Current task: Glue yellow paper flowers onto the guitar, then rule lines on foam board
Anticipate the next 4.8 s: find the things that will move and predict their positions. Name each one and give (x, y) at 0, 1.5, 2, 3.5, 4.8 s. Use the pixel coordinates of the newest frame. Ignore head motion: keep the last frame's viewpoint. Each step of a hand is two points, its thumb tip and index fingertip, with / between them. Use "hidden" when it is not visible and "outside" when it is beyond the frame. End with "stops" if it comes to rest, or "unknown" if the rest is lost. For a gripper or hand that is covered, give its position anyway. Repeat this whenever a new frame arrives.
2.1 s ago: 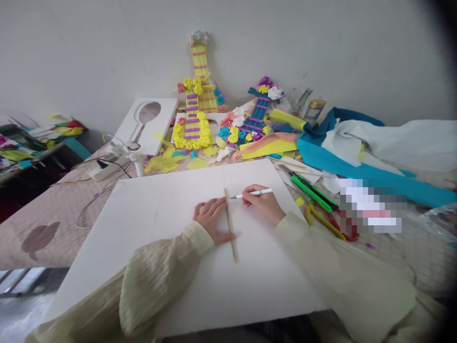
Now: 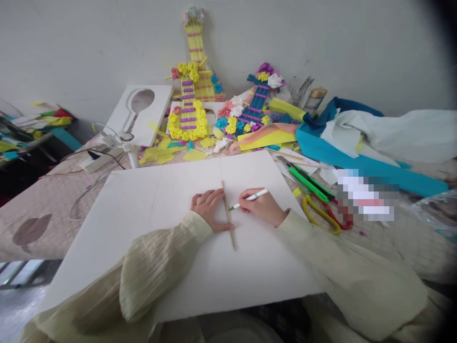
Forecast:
white pen with green tip: (249, 199) (272, 222) (302, 298) (265, 224) (251, 228)
thin wooden stick: (228, 215) (229, 215) (228, 217) (226, 245) (226, 243)
large white foam board: (193, 224) (193, 224) (192, 227) (182, 225) (182, 225)
left hand: (234, 230)/(226, 194) (233, 229)/(227, 194) (231, 232)/(226, 197) (231, 265)/(222, 217) (232, 270)/(223, 220)
right hand: (241, 202)/(240, 206) (260, 223)/(261, 227) (284, 309)/(272, 285) (247, 223)/(245, 225) (238, 231)/(238, 231)

